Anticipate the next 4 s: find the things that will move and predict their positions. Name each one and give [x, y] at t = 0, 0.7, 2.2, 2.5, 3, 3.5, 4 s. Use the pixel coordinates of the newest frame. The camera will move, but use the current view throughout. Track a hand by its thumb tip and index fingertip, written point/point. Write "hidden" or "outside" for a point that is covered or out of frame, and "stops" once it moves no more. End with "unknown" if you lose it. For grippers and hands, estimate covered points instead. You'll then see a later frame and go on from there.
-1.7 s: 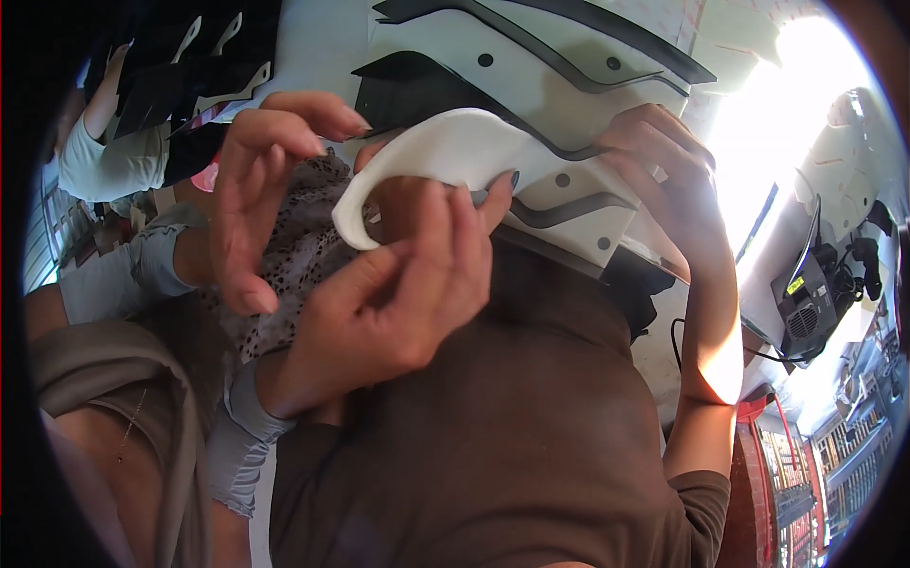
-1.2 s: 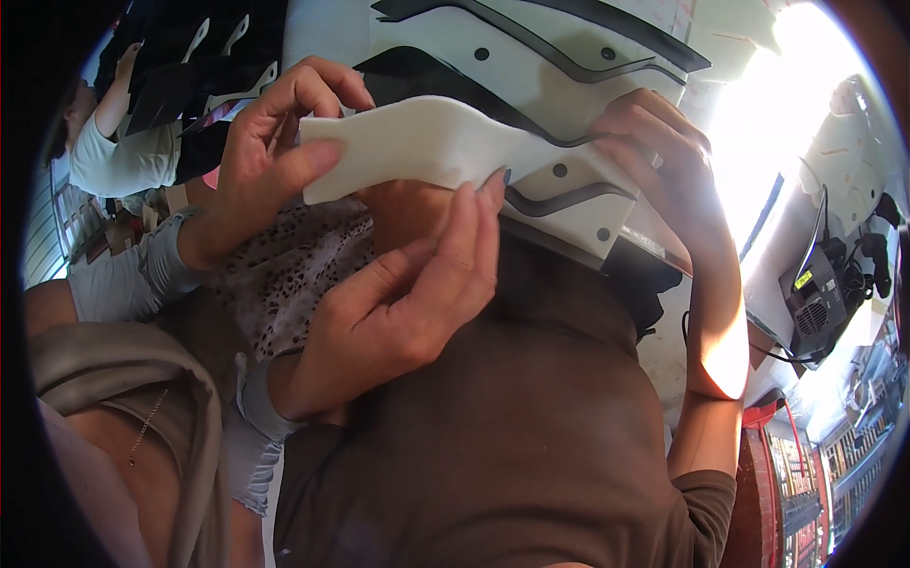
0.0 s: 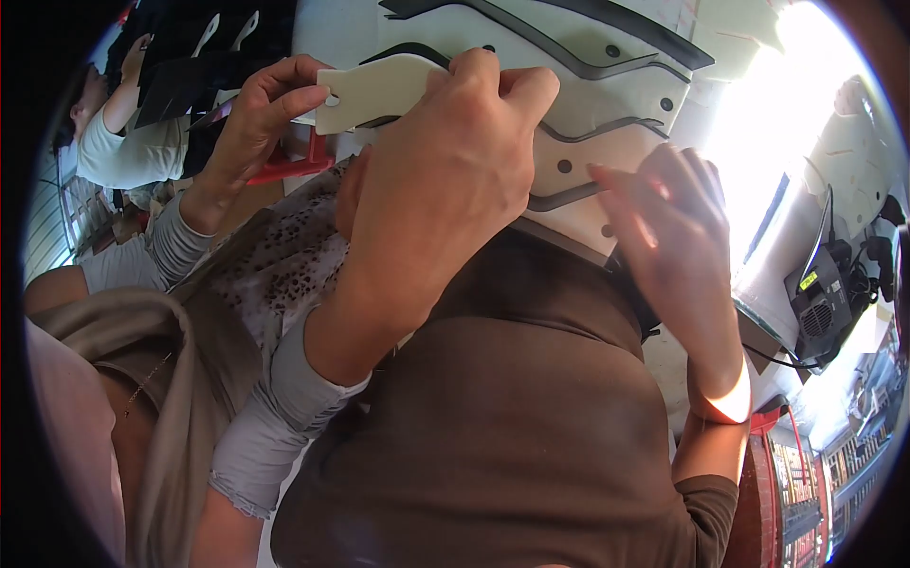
left hand: [474, 133]/[482, 122] [455, 123]/[464, 106] [452, 92]/[455, 100] [464, 102]/[465, 105] stops
right hand: [609, 196]/[613, 168] [638, 181]/[635, 179] [687, 159]/[670, 173] [689, 156]/[670, 173] [695, 159]/[674, 172] stops

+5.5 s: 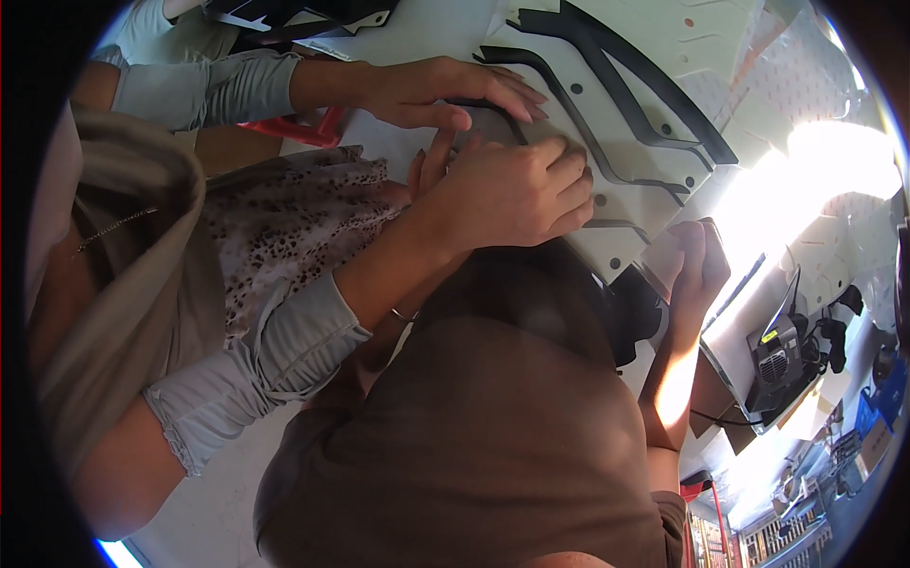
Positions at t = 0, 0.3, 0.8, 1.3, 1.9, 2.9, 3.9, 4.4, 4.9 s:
left hand: [567, 203]/[577, 185] [571, 204]/[578, 188] [562, 199]/[565, 188] [562, 204]/[565, 194] [555, 197]/[553, 194] [565, 220]/[575, 204] [532, 207]/[538, 196] [547, 253]/[557, 240] [559, 243]/[563, 219]
right hand: [690, 226]/[674, 234] [688, 230]/[672, 238] [689, 227]/[671, 240] [688, 230]/[671, 241] [688, 229]/[670, 241] [692, 228]/[672, 238] [692, 229]/[672, 239] [692, 226]/[671, 238] [703, 244]/[683, 244]

